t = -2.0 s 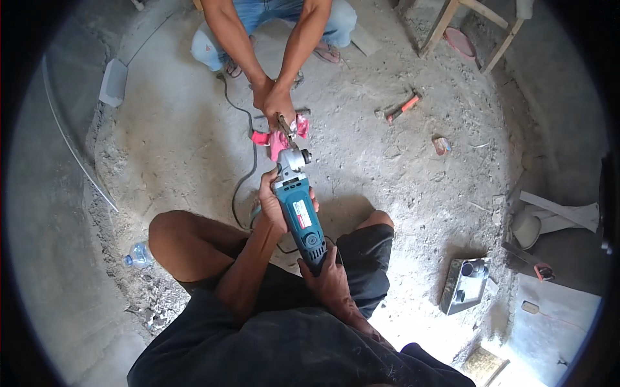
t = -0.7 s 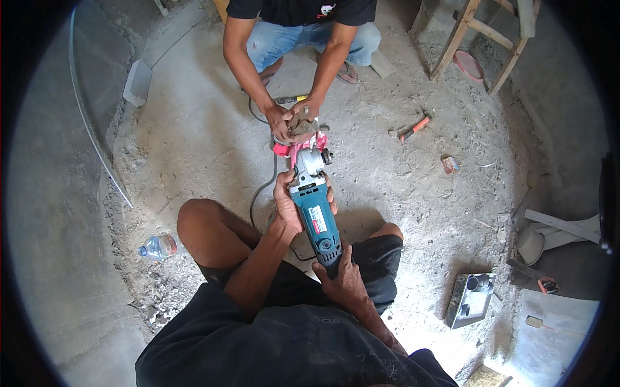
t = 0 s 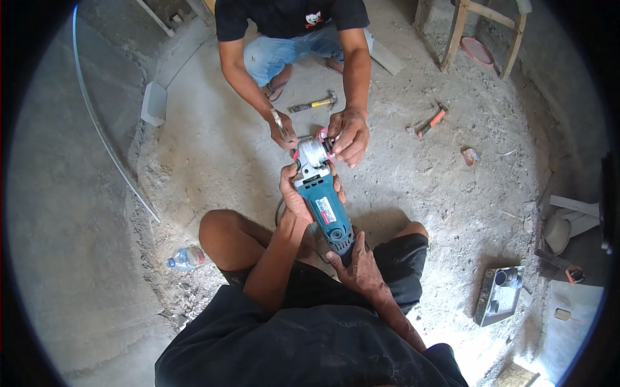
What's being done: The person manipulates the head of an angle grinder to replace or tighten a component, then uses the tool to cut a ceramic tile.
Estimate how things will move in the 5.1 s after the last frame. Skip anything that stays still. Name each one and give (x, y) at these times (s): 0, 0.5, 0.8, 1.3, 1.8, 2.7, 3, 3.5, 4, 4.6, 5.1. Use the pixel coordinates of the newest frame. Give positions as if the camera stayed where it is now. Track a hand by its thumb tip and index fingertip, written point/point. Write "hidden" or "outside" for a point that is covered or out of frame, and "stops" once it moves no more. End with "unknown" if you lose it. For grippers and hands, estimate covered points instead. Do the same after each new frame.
left hand: (289, 163)/(332, 166) (277, 164)/(320, 164) (276, 167)/(320, 168) (274, 169)/(323, 170) (276, 169)/(321, 169) (279, 160)/(322, 158) (282, 158)/(325, 157) (288, 159)/(330, 159) (292, 156)/(335, 155) stops

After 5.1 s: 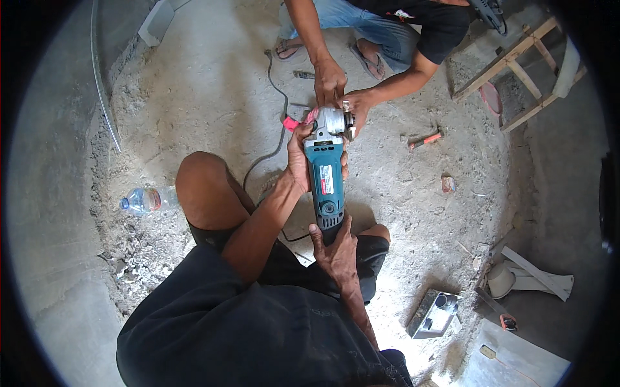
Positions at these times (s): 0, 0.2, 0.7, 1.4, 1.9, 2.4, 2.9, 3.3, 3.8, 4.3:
left hand: (302, 123)/(343, 136) (302, 123)/(344, 138) (301, 120)/(346, 136) (300, 116)/(345, 131) (303, 113)/(348, 130) (308, 112)/(350, 128) (308, 112)/(351, 127) (309, 113)/(352, 132) (309, 113)/(353, 132) (313, 120)/(355, 139)

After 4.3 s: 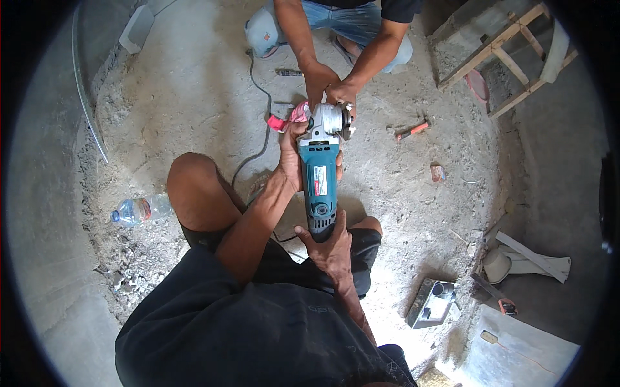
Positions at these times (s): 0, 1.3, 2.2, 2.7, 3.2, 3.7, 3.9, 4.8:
teal angle grinder: (320, 174) (323, 175) (319, 174) (313, 177) (312, 185) (307, 185) (308, 183) (308, 180)
left hand: (296, 119)/(340, 136) (303, 121)/(341, 136) (302, 124)/(339, 142) (295, 127)/(334, 135) (291, 133)/(333, 148) (287, 136)/(327, 146) (287, 138)/(329, 146) (286, 135)/(324, 140)
right hand: (298, 228)/(332, 205) (300, 223)/(322, 210) (300, 222)/(322, 211) (298, 224)/(319, 208) (295, 229)/(316, 210) (291, 226)/(312, 215) (292, 224)/(313, 213) (293, 219)/(316, 203)

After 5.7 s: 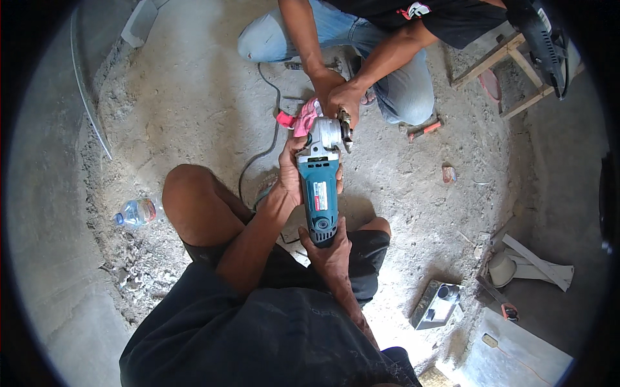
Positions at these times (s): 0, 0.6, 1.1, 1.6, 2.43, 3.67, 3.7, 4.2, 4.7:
left hand: (296, 137)/(337, 145) (294, 138)/(335, 151) (300, 133)/(341, 150) (312, 135)/(349, 153) (309, 124)/(351, 144) (315, 133)/(354, 149) (314, 133)/(352, 148) (305, 128)/(347, 143) (305, 126)/(347, 139)
right hand: (302, 231)/(328, 220) (297, 231)/(321, 219) (299, 228)/(323, 219) (300, 230)/(324, 220) (307, 228)/(337, 212) (308, 231)/(334, 219) (308, 231)/(334, 219) (307, 226)/(334, 212) (308, 224)/(336, 208)

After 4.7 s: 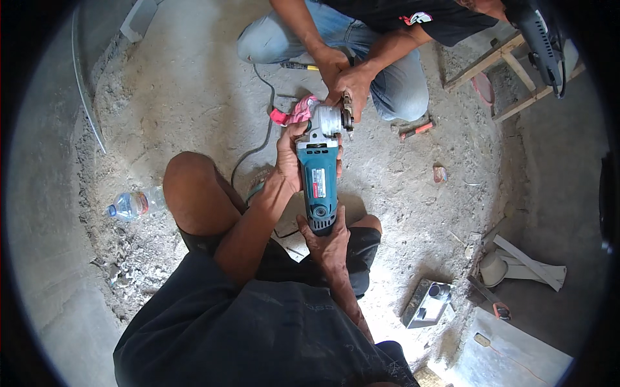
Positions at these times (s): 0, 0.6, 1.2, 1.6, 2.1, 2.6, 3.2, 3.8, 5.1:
teal angle grinder: (318, 175) (318, 175) (320, 179) (320, 180) (322, 179) (321, 178) (321, 178) (310, 176) (305, 174)
left hand: (298, 121)/(339, 134) (296, 121)/(339, 132) (298, 125)/(342, 136) (300, 126)/(342, 136) (303, 124)/(345, 136) (301, 124)/(343, 137) (301, 123)/(342, 133) (282, 123)/(328, 131) (275, 123)/(319, 122)

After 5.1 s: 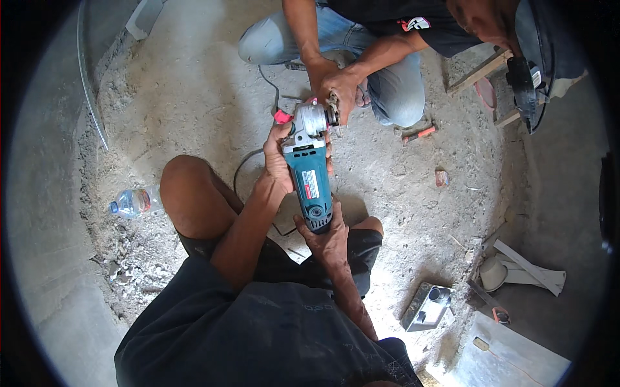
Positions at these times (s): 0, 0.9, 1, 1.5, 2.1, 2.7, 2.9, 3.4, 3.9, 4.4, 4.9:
teal angle grinder: (309, 175) (318, 176) (320, 176) (322, 176) (318, 177) (308, 174) (302, 171) (307, 181) stops
left hand: (280, 123)/(324, 123) (292, 121)/(337, 125) (296, 121)/(340, 127) (297, 119)/(345, 128) (292, 120)/(339, 126) (281, 120)/(332, 130) (276, 120)/(330, 137) (281, 128)/(330, 143) (286, 130)/(333, 145) (287, 125)/(335, 138) (289, 130)/(333, 139)

